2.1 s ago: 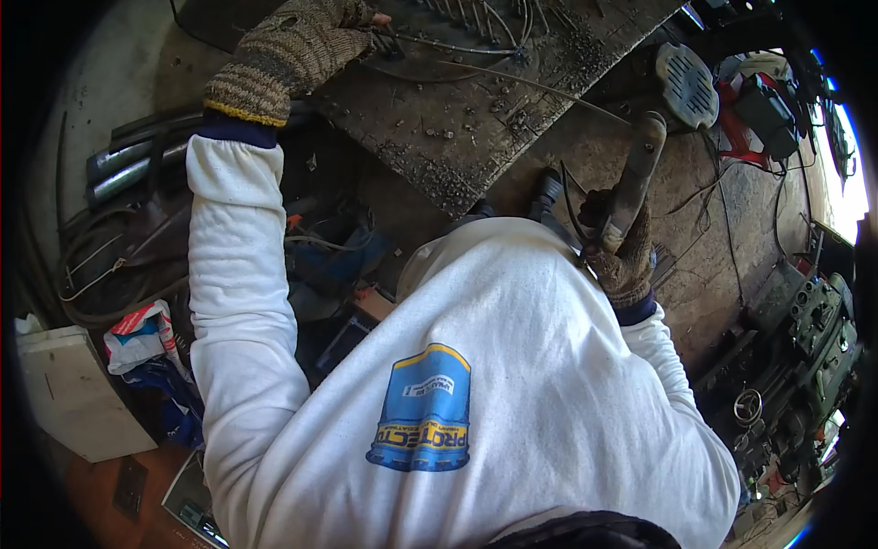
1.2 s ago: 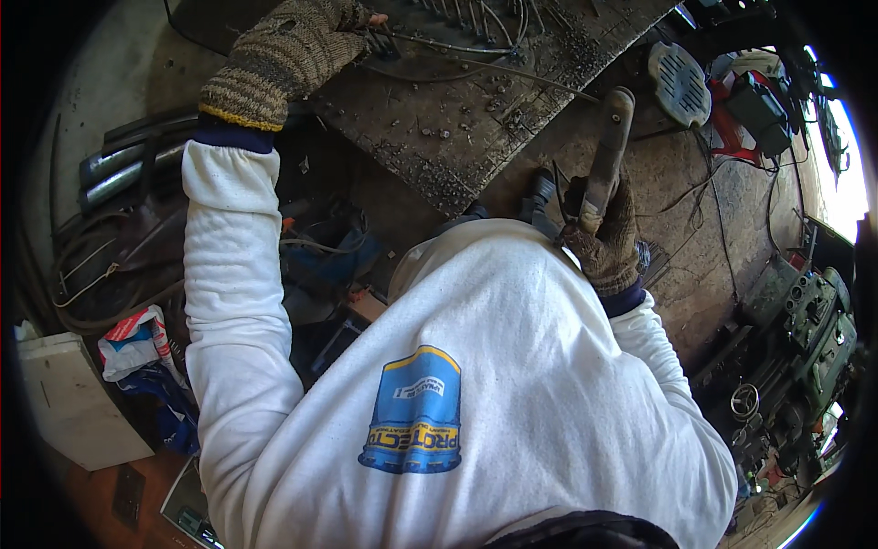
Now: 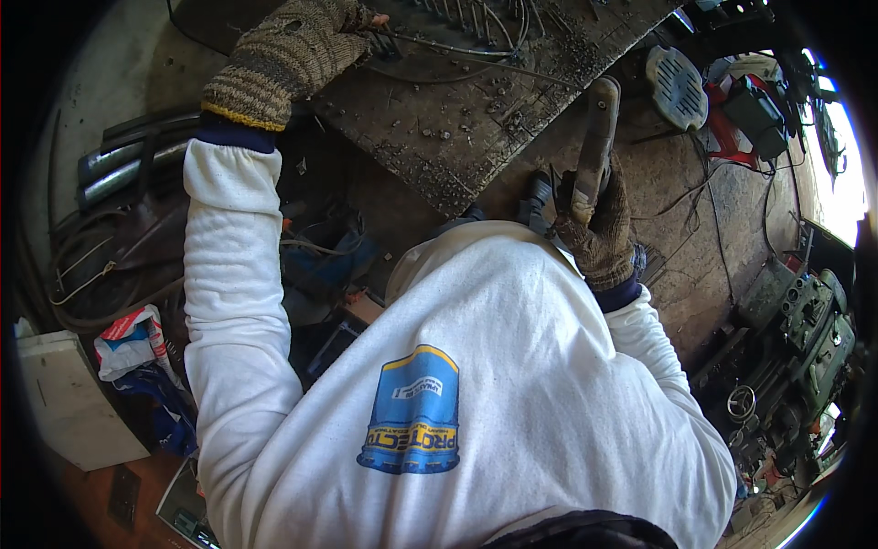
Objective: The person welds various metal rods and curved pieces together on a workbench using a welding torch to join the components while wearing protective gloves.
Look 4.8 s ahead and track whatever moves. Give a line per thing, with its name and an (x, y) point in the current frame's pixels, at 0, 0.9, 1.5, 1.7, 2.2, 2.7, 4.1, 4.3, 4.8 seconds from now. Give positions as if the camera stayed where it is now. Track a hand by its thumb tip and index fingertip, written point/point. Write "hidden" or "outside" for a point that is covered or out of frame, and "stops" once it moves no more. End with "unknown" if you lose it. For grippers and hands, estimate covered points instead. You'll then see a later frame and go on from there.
welding electrode holder with electrode: (594, 147) (593, 144) (590, 141) (590, 142) (587, 145) (581, 144) (574, 135) stops
right hand: (558, 208)/(590, 154) (555, 218)/(584, 153) (550, 219)/(586, 146) (550, 220)/(589, 148) (549, 222)/(593, 146) (542, 241)/(609, 146) (542, 238)/(618, 142) stops

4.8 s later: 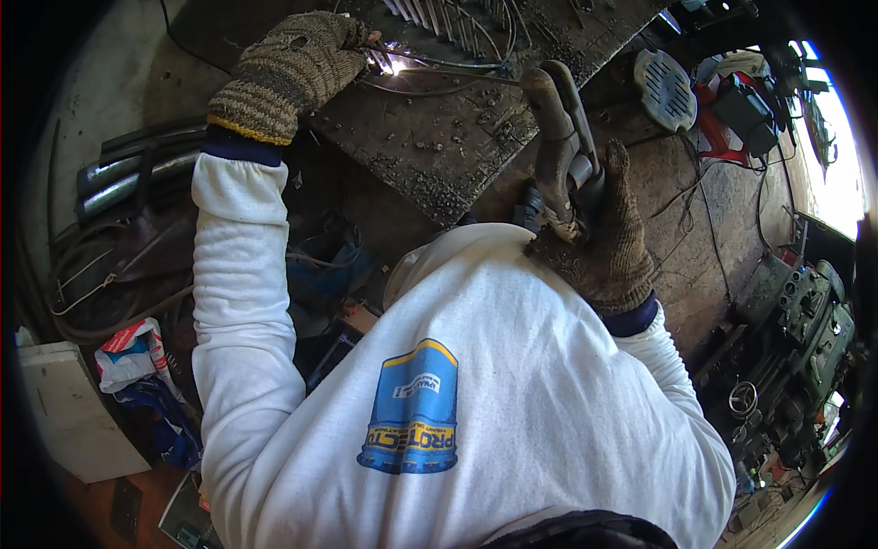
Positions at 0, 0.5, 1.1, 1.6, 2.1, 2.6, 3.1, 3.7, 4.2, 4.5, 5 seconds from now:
welding electrode holder with electrode: (562, 140) (567, 141) (565, 146) (576, 151) (587, 157) (571, 154) (564, 151) (563, 149) (553, 159) (580, 135) (586, 134)
left hand: (349, 61)/(362, 25) (344, 60)/(347, 33) (345, 61)/(346, 35) (345, 64)/(345, 40) (338, 59)/(368, 35) (347, 62)/(366, 30) (355, 63)/(365, 26) (350, 63)/(372, 27) (350, 65)/(371, 30) (355, 64)/(362, 32) (357, 64)/(368, 29)
right hand: (535, 248)/(602, 144) (545, 230)/(571, 155) (544, 235)/(571, 164) (543, 244)/(568, 181) (532, 250)/(611, 144) (531, 250)/(600, 154) (526, 241)/(587, 149) (526, 241)/(587, 145) (530, 236)/(595, 147) (578, 222)/(580, 146) (558, 214)/(595, 144)

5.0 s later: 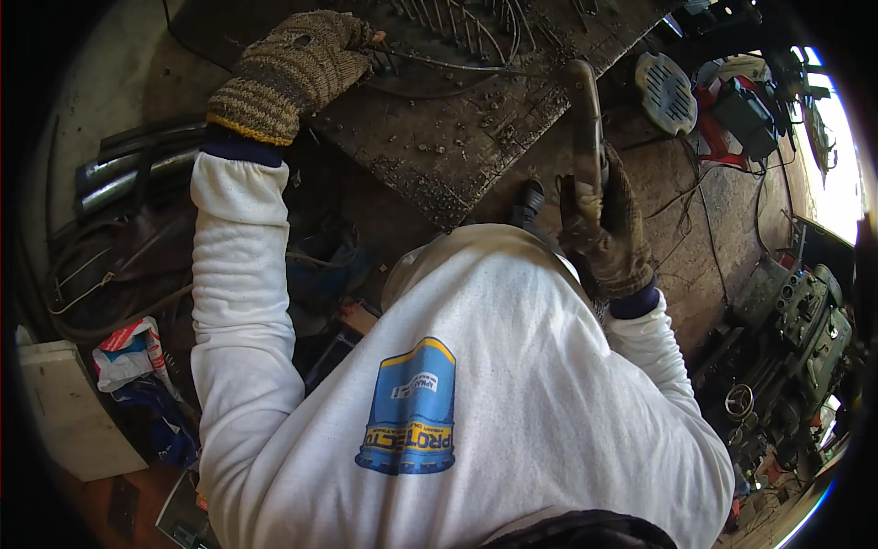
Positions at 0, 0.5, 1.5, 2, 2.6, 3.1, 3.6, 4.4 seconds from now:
welding electrode holder with electrode: (587, 137) (582, 142) (578, 182) (575, 173) (562, 172) (563, 179) (567, 166) (565, 168)
left hand: (355, 64)/(368, 28) (351, 67)/(365, 33) (360, 67)/(378, 33) (376, 59)/(399, 26) (352, 63)/(371, 27) (355, 60)/(374, 27) (347, 59)/(363, 26) (341, 61)/(349, 34)
right hand: (559, 217)/(596, 147) (556, 231)/(605, 140) (550, 258)/(631, 170) (550, 251)/(624, 166) (547, 252)/(600, 162) (545, 254)/(603, 167) (548, 250)/(607, 156) (562, 239)/(579, 181)

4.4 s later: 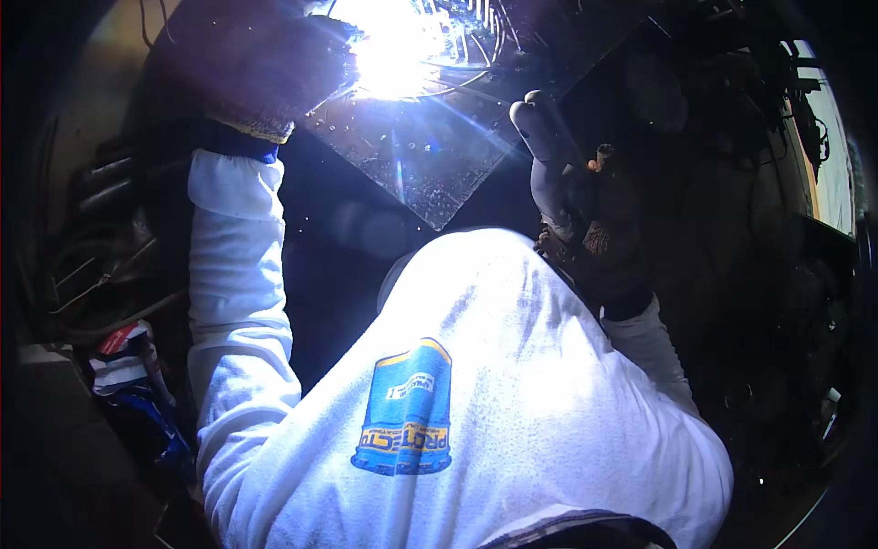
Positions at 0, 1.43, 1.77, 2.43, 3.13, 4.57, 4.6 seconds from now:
welding electrode holder with electrode: (553, 162) (551, 170) (548, 167) (551, 171) (550, 168) (556, 186) (556, 186)
left hand: (335, 64)/(343, 38) (338, 69)/(362, 34) (341, 62)/(360, 28) (335, 64)/(352, 30) stops
right hand: (552, 232)/(566, 174) (535, 253)/(590, 153) (535, 231)/(548, 162) (541, 241)/(588, 159) (538, 247)/(599, 147) (550, 255)/(618, 159) (551, 259)/(618, 161)

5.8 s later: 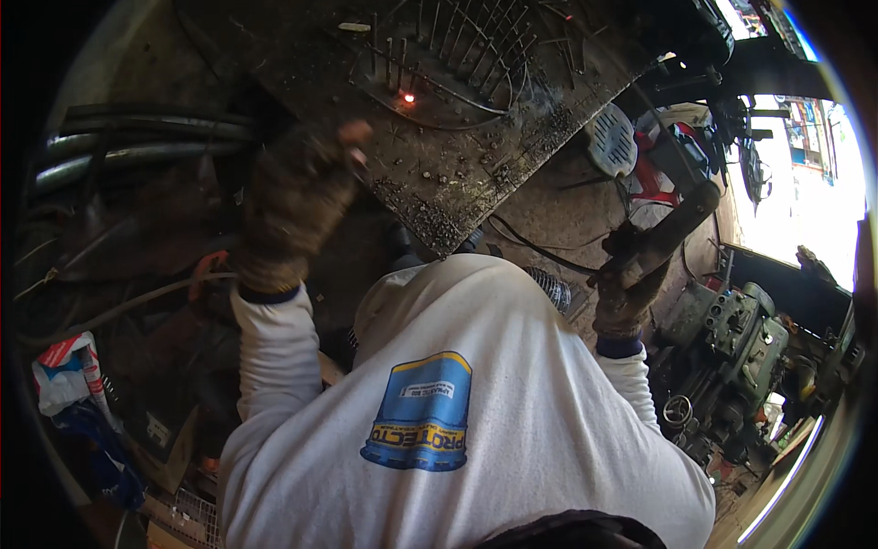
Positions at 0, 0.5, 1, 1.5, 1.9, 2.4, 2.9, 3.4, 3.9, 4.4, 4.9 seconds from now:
welding electrode holder with electrode: (672, 231) (691, 205) (688, 148) (678, 119) (668, 104) (675, 104) (684, 111) (678, 87) (674, 74) (671, 75) (667, 82)
thin metal rod: hidden hidden hidden hidden hidden hidden hidden hidden (633, 50) (611, 26) (613, 26)
left hand: (356, 158)/(354, 136) (459, 239)/(489, 216) (454, 219)/(485, 192) (433, 208)/(444, 177) (454, 205)/(444, 188) (465, 204)/(456, 186) (547, 168)/(551, 147) (546, 95)/(535, 85) (576, 86)/(552, 68) (534, 47)/(524, 31) (544, 71)/(523, 56)
right hand: (600, 274)/(645, 225) (647, 228)/(672, 201) (657, 172)/(668, 140) (650, 147)/(653, 114) (648, 132)/(642, 107) (649, 133)/(653, 107) (653, 134)/(665, 113) (672, 118)/(660, 89) (671, 106)/(657, 77) (669, 108)/(654, 78) (660, 118)/(655, 90)

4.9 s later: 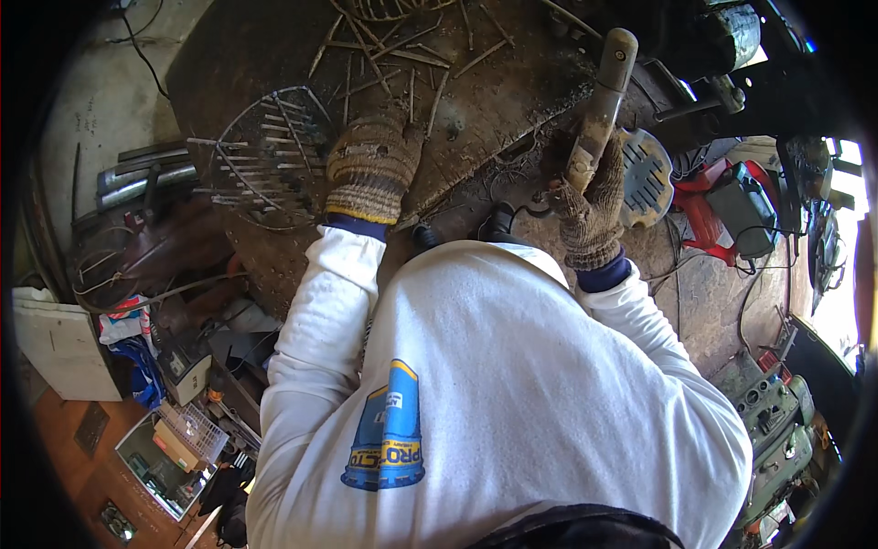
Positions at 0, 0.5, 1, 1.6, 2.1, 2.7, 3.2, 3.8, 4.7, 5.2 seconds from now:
welding electrode holder with electrode: (601, 107) (606, 110) (599, 111) (608, 122) (618, 128) (610, 121) (608, 129) (591, 132) (516, 296) (546, 286)
straight metal rod: (480, 58) (480, 58) (480, 58) (480, 58) (443, 54) (357, 56) (331, 113) (268, 220) (257, 285) (265, 281)
left hand: (413, 131)/(397, 114) (400, 150)/(385, 136) (441, 144)/(424, 127) (424, 121)/(404, 106) (431, 57)/(424, 46) (357, 82)/(382, 58) (321, 116)/(364, 72) (280, 186)/(275, 137) (266, 281)/(263, 269) (270, 279)/(261, 269)
right hand: (553, 182)/(594, 121) (556, 182)/(600, 125) (556, 188)/(592, 117) (559, 202)/(606, 128) (561, 200)/(618, 132) (559, 192)/(602, 123) (559, 196)/(599, 133) (536, 205)/(579, 141) (450, 328)/(510, 272) (483, 324)/(541, 269)

